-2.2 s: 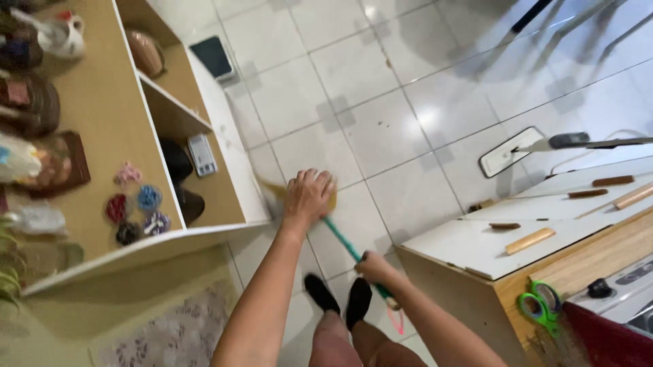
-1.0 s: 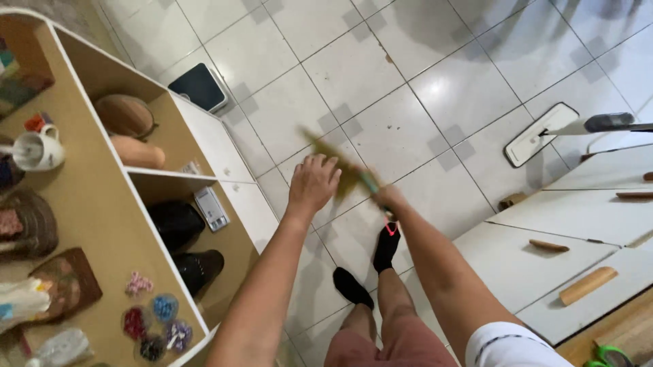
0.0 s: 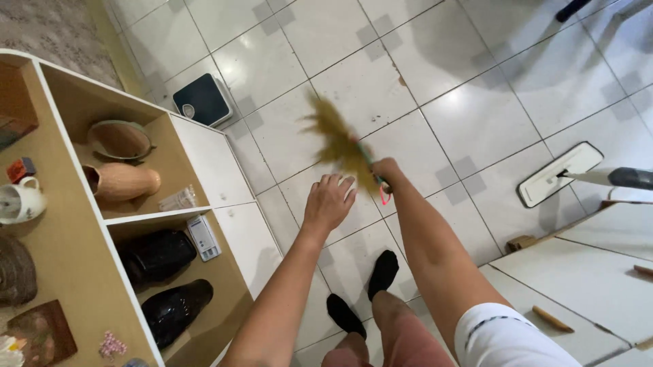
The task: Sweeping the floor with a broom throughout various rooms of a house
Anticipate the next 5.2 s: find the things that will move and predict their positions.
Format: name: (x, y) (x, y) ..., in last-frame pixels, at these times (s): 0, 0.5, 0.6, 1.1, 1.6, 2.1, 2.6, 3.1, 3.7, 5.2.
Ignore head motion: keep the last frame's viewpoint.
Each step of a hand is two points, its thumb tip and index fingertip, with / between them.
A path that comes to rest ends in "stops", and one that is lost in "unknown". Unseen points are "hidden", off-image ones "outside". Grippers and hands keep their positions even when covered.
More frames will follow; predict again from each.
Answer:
grass broom with green handle: (357, 150) (345, 188) (333, 191) (351, 82) (281, 131) (328, 58) (268, 68) outside (329, 65) outside
left hand: (356, 191)/(352, 184) (356, 151)/(352, 144) (352, 144)/(349, 137) (328, 105)/(326, 100) (281, 72)/(282, 74) (275, 70)/(279, 79) (288, 18)/(289, 29) outside outside outside
right hand: (368, 180)/(371, 176) (386, 227)/(386, 227) (378, 218)/(382, 221) (367, 125)/(372, 129) (324, 147)/(325, 153) (351, 78)/(356, 83) (339, 79)/(342, 82) (385, 25)/(383, 27) (362, 71)/(354, 76) outside

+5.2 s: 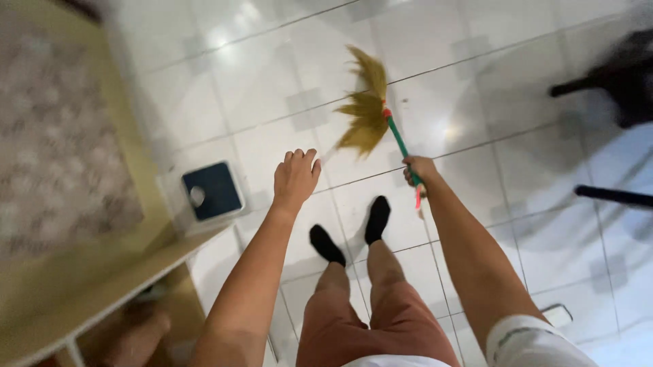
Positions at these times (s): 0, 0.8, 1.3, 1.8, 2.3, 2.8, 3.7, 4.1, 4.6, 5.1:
grass broom with green handle: (391, 122) (401, 135) (411, 148) (407, 123) (419, 68) (186, 109) (152, 138) (204, 123) (163, 162) (275, 119)
left hand: (318, 162)/(314, 156) (405, 131)/(400, 123) (439, 121)/(431, 113) (412, 114)/(405, 104) (368, 89)/(360, 78) (194, 135)/(188, 129) (147, 169)/(141, 166) (166, 170)/(156, 167) (184, 161)/(179, 157) (215, 153)/(211, 149)
right hand: (402, 160)/(405, 166) (417, 172)/(414, 170) (434, 196)/(428, 190) (420, 153)/(421, 152) (430, 118)/(430, 116) (243, 138)/(248, 134) (195, 138)/(202, 142) (244, 138)/(250, 142) (222, 180)/(225, 179) (304, 145)/(308, 151)

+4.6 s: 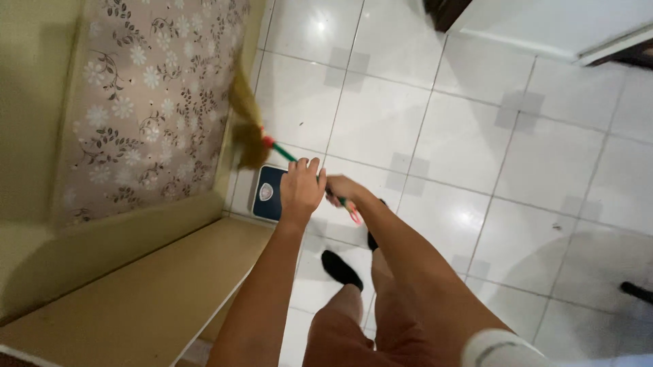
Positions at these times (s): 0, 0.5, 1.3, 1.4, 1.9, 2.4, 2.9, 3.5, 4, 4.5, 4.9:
grass broom with green handle: (278, 149) (404, 170) (439, 211) (421, 209) (565, 275) (477, 263) (598, 293) (485, 238) (285, 155) (350, 155) (241, 128)
left hand: (322, 170)/(316, 161) (373, 188)/(365, 179) (537, 236)/(524, 222) (535, 241)/(522, 226) (533, 260)/(523, 245) (549, 265)/(537, 249) (549, 267)/(537, 252) (523, 228)/(514, 213) (322, 181)/(311, 171) (263, 183)/(254, 177) (280, 169)/(270, 160)
right hand: (326, 201)/(325, 200) (419, 212)/(419, 219) (444, 298)/(436, 285) (424, 280)/(417, 270) (526, 309)/(522, 305) (485, 339)/(473, 325) (563, 331)/(554, 326) (493, 299)/(482, 281) (322, 214)/(319, 211) (371, 203)/(371, 206) (291, 184)/(290, 181)

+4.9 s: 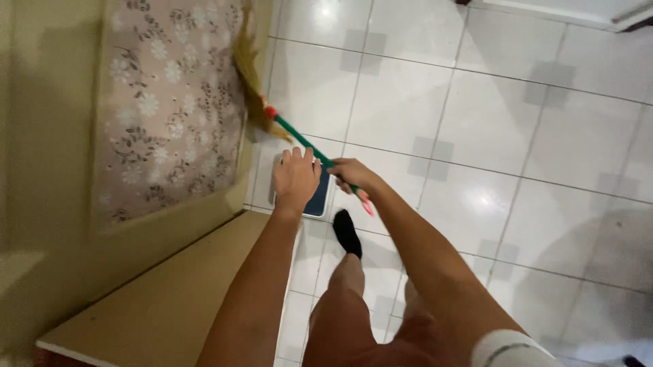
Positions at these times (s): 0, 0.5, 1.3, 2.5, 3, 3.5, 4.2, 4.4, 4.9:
grass broom with green handle: (281, 121) (415, 114) (358, 165) (475, 205) (502, 223) (419, 160) (480, 105) (403, 34) outside
left hand: (318, 161)/(309, 152) (327, 172)/(317, 165) (367, 164)/(355, 158) (459, 234)/(448, 222) (519, 241)/(518, 219) (458, 199)/(461, 180) (427, 121)/(424, 103) (386, 81)/(379, 65) (319, 43)/(308, 28)
right hand: (329, 171)/(327, 167) (426, 163)/(426, 164) (393, 205)/(387, 203) (475, 249)/(473, 244) (488, 300)/(482, 287) (424, 215)/(421, 201) (472, 199)/(475, 186) (434, 128)/(427, 120) (343, 24)/(340, 32)

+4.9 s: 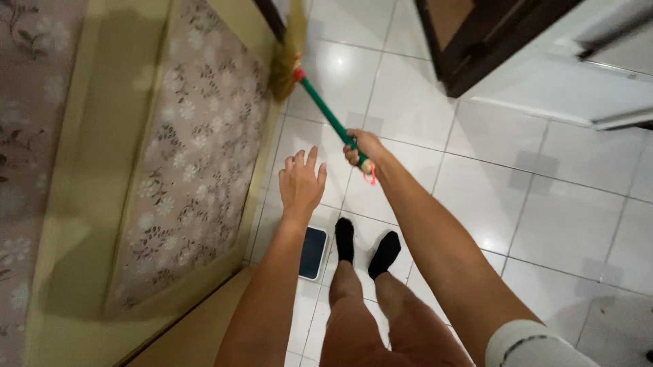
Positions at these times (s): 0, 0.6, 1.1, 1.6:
grass broom with green handle: (307, 87) (397, 126) (421, 148) (319, 62)
left hand: (324, 166)/(316, 151) (362, 163)/(359, 148) (438, 173)/(440, 156) (347, 130)/(344, 116)
right hand: (347, 137)/(344, 141) (415, 168)/(412, 175) (426, 221)/(422, 218) (338, 111)/(335, 118)

